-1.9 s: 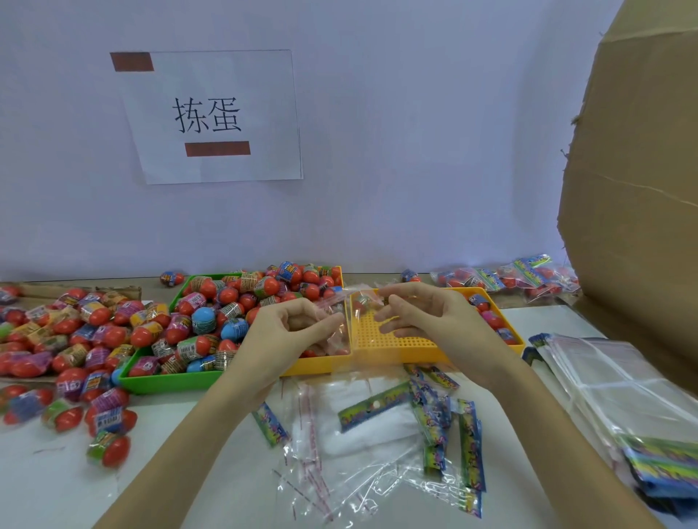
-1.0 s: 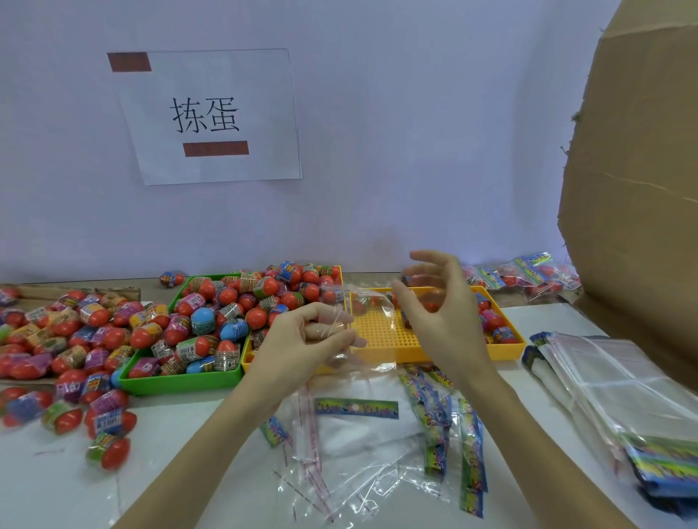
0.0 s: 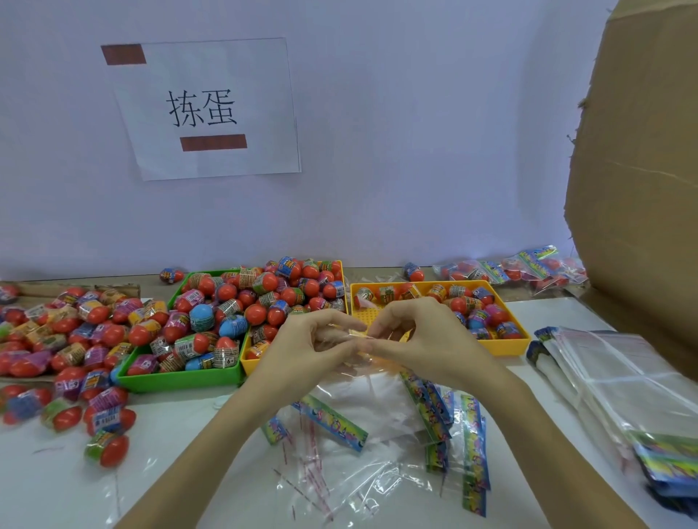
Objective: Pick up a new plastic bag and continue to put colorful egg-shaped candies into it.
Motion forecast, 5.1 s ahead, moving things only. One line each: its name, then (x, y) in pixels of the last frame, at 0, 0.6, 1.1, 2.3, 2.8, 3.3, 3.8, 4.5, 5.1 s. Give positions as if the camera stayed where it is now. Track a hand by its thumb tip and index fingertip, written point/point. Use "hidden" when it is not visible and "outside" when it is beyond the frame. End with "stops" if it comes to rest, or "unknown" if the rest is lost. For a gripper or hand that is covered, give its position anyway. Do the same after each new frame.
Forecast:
clear plastic bag with colorful header: (344, 387) (354, 401) (339, 397) (336, 378) (339, 378) (339, 375) (341, 383) (321, 339) (322, 338)
red egg candy with blue wrapper: hidden hidden hidden (378, 287) (359, 297) (340, 326) (344, 383) (323, 352) (325, 353)
left hand: (366, 342)/(365, 326) (387, 366)/(389, 341) (379, 362)/(385, 339) (372, 345)/(366, 302) (374, 338)/(365, 307) (370, 328)/(369, 294) (369, 341)/(374, 307) (341, 301)/(325, 269) (344, 301)/(328, 268)
right hand: (356, 343)/(369, 340) (353, 323)/(359, 330) (358, 318)/(358, 316) (371, 296)/(374, 274) (363, 310)/(366, 283) (352, 322)/(342, 307) (352, 329)/(356, 324) (402, 294)/(386, 289) (432, 321)/(428, 319)

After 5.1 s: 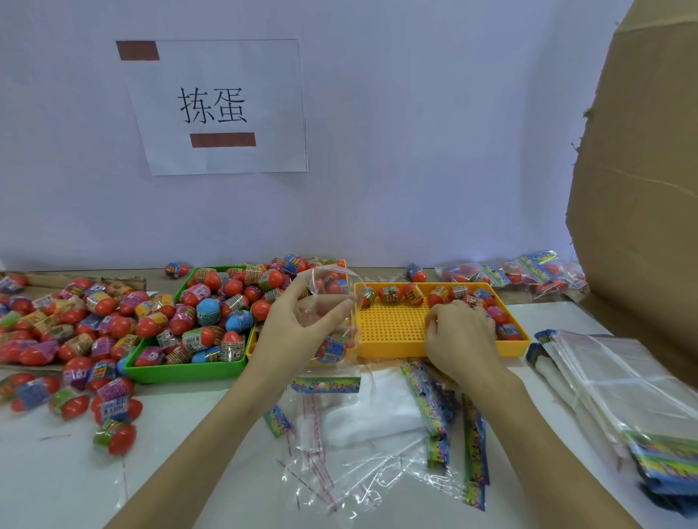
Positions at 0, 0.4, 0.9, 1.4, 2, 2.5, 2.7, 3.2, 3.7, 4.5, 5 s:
clear plastic bag with colorful header: (328, 334) (337, 342) (347, 355) (346, 364) (357, 355) (379, 343) (373, 338) (361, 314) (367, 310) (357, 319) (357, 323)
red egg candy with blue wrapper: (332, 349) (341, 359) (349, 370) (347, 379) (360, 371) (378, 351) (369, 348) (347, 316) (355, 300) (344, 309) (347, 310)
red egg candy with blue wrapper: hidden (400, 284) (368, 304) (363, 361) (375, 351) (392, 335) (388, 334) (375, 324) (381, 313) (371, 328) (379, 326)
left hand: (351, 298)/(336, 266) (364, 316)/(348, 272) (377, 324)/(367, 276) (365, 330)/(368, 280) (374, 323)/(363, 284) (389, 368)/(372, 298) (388, 365)/(374, 303) (362, 340)/(347, 301) (357, 334)/(338, 286) (363, 328)/(353, 287) (370, 317)/(360, 292)
right hand: (434, 321)/(430, 319) (405, 279)/(401, 259) (375, 306)/(366, 294) (351, 329)/(359, 328) (377, 302)/(375, 311) (396, 283)/(393, 296) (392, 286)/(392, 296) (397, 281)/(396, 289) (393, 290)/(405, 292) (386, 293)/(396, 292) (386, 293)/(399, 290)

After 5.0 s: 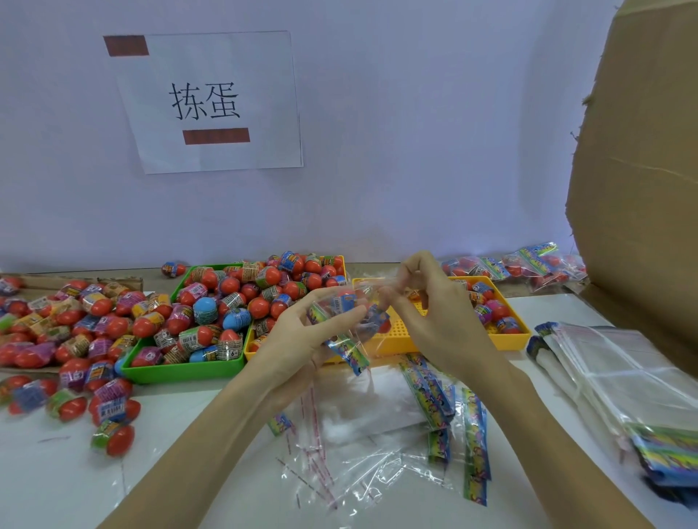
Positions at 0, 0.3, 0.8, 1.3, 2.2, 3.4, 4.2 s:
clear plastic bag with colorful header: (356, 320) (358, 330) (345, 339) (336, 335) (351, 357) (349, 360) (349, 363)
red egg candy with blue wrapper: (345, 307) (341, 327) (332, 338) (324, 349) (341, 377) (343, 375) (338, 373)
red egg candy with blue wrapper: (377, 322) (371, 333) (351, 344) (350, 332) (367, 365) (367, 365) (362, 363)
red egg candy with blue wrapper: hidden hidden hidden hidden (385, 269) (366, 295) (345, 323)
left hand: (368, 313)/(358, 288) (379, 350)/(365, 292) (373, 354)/(372, 308) (351, 315)/(361, 302) (385, 328)/(369, 302) (385, 334)/(342, 315) (372, 326)/(342, 305)
right hand: (384, 288)/(397, 286) (374, 305)/(379, 300) (359, 306)/(361, 286) (452, 298)/(437, 291) (399, 258)/(384, 249) (368, 292)/(362, 283) (356, 318)/(347, 308)

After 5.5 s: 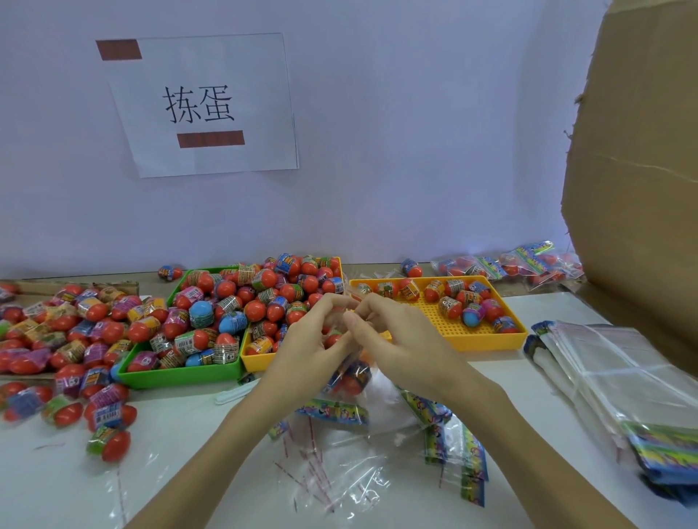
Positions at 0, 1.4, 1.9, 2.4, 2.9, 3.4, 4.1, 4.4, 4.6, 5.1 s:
clear plastic bag with colorful header: (344, 374) (345, 371) (345, 370) (346, 374) (351, 350) (362, 354) (364, 371) (363, 376) (360, 386) (352, 386)
red egg candy with blue wrapper: hidden (335, 385) (332, 386) (330, 397) (338, 371) (349, 380) (351, 391) (348, 394) (346, 401) (336, 393)
red egg candy with blue wrapper: (354, 378) (362, 378) (360, 379) (359, 395) (366, 363) (378, 370) (383, 387) (380, 392) (379, 399) (365, 401)
red egg candy with blue wrapper: hidden (348, 363) (345, 366) (342, 376) (340, 348) (352, 354) (361, 367) (359, 371) (357, 377) (348, 375)
red egg candy with brown-green wrapper: hidden (366, 301) (366, 351) (364, 363) (359, 334) (371, 339) (380, 353) (378, 357) (379, 363) (371, 361)
left hand: (365, 324)/(361, 307) (373, 320)/(360, 297) (369, 317)/(361, 296) (367, 316)/(362, 298) (335, 293)/(341, 294) (334, 301)/(346, 300) (348, 310)/(368, 301) (348, 316)/(368, 305) (348, 319)/(369, 310) (343, 313)/(362, 310)
right hand: (346, 315)/(350, 331) (373, 295)/(367, 288) (361, 299)/(358, 327) (374, 282)/(363, 304) (373, 295)/(375, 312) (381, 285)/(398, 274) (363, 304)/(362, 297) (363, 302)/(364, 299) (375, 297)/(375, 298) (360, 316)/(354, 300)

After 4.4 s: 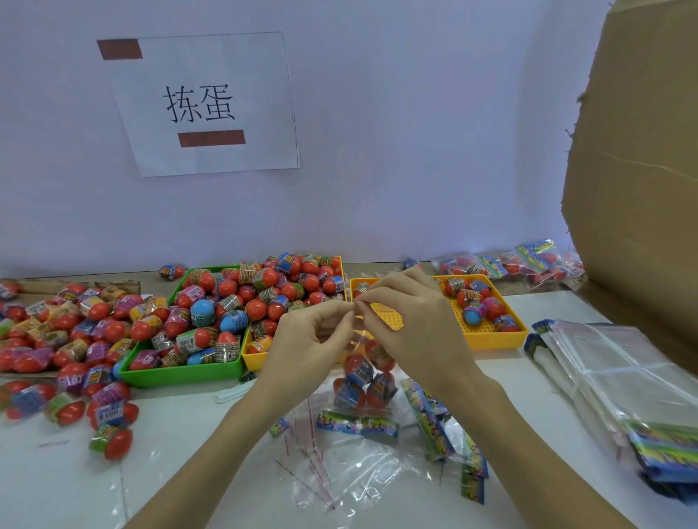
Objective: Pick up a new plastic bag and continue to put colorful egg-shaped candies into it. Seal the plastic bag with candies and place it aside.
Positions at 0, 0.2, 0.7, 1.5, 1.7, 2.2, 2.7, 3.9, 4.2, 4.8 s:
clear plastic bag with colorful header: (363, 374) (360, 384) (352, 384) (355, 387) (356, 387) (354, 386) (350, 391) (323, 347) (325, 347) (357, 349)
red egg candy with blue wrapper: (348, 393) (346, 399) (337, 392) (340, 396) (340, 396) (337, 396) (332, 397) (309, 366) (313, 366) (343, 375)
red egg candy with blue wrapper: (381, 390) (379, 397) (365, 399) (369, 402) (369, 402) (368, 402) (362, 404) (337, 363) (341, 364) (370, 365)
red egg candy with blue wrapper: (359, 370) (357, 375) (349, 373) (353, 376) (354, 376) (353, 376) (348, 379) (317, 344) (320, 345) (347, 352)
red egg candy with brown-green wrapper: (378, 356) (379, 361) (372, 360) (376, 364) (376, 364) (375, 364) (371, 369) (337, 328) (341, 331) (362, 334)
left hand: (349, 314)/(368, 304) (349, 318)/(370, 309) (343, 312)/(362, 308) (347, 314)/(368, 309) (347, 312)/(368, 307) (351, 315)/(372, 308) (352, 315)/(369, 310) (301, 288)/(315, 284) (305, 288)/(319, 284) (336, 321)/(340, 302)
right hand: (364, 301)/(364, 298) (375, 296)/(375, 297) (360, 315)/(354, 298) (364, 310)/(361, 301) (360, 314)/(356, 302) (363, 311)/(359, 304) (362, 309)/(364, 308) (373, 338)/(378, 345) (378, 310)/(361, 314) (377, 308)/(375, 312)

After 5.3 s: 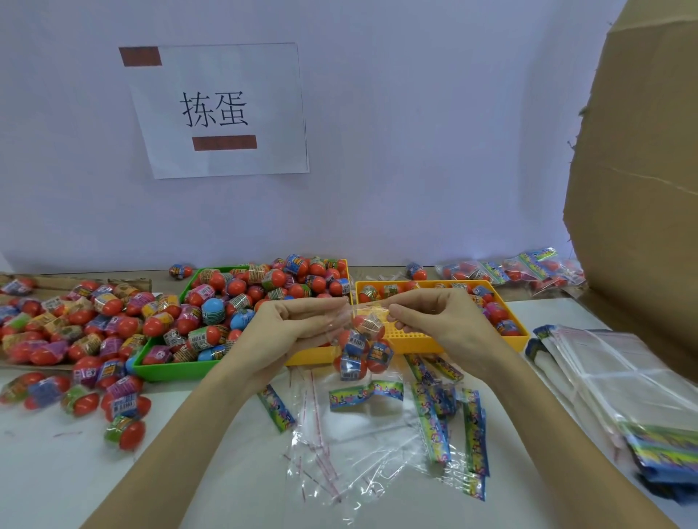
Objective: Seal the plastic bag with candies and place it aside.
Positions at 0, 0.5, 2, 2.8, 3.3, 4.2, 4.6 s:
clear plastic bag with colorful header: (364, 349) (362, 359) (363, 354) (360, 334) (371, 303) (387, 293) (469, 261)
red egg candy with blue wrapper: (351, 366) (351, 369) (349, 365) (347, 345) hidden hidden hidden
red egg candy with blue wrapper: (380, 357) (379, 359) (377, 355) (375, 339) hidden hidden hidden
red egg candy with blue wrapper: (353, 342) (352, 347) (354, 346) (350, 325) hidden hidden hidden
red egg candy with brown-green wrapper: (370, 326) (370, 331) (368, 327) (367, 311) hidden hidden hidden
left hand: (333, 317)/(345, 299) (325, 329)/(344, 320) (356, 331)/(356, 313) (333, 322)/(338, 308) (341, 327)/(360, 329) (343, 307)/(342, 289) (355, 331)/(359, 324)
right hand: (392, 307)/(384, 301) (396, 314)/(386, 314) (379, 315)/(368, 308) (392, 304)/(387, 310) (388, 301)/(377, 311) (408, 282)/(401, 298) (443, 280)/(468, 266)

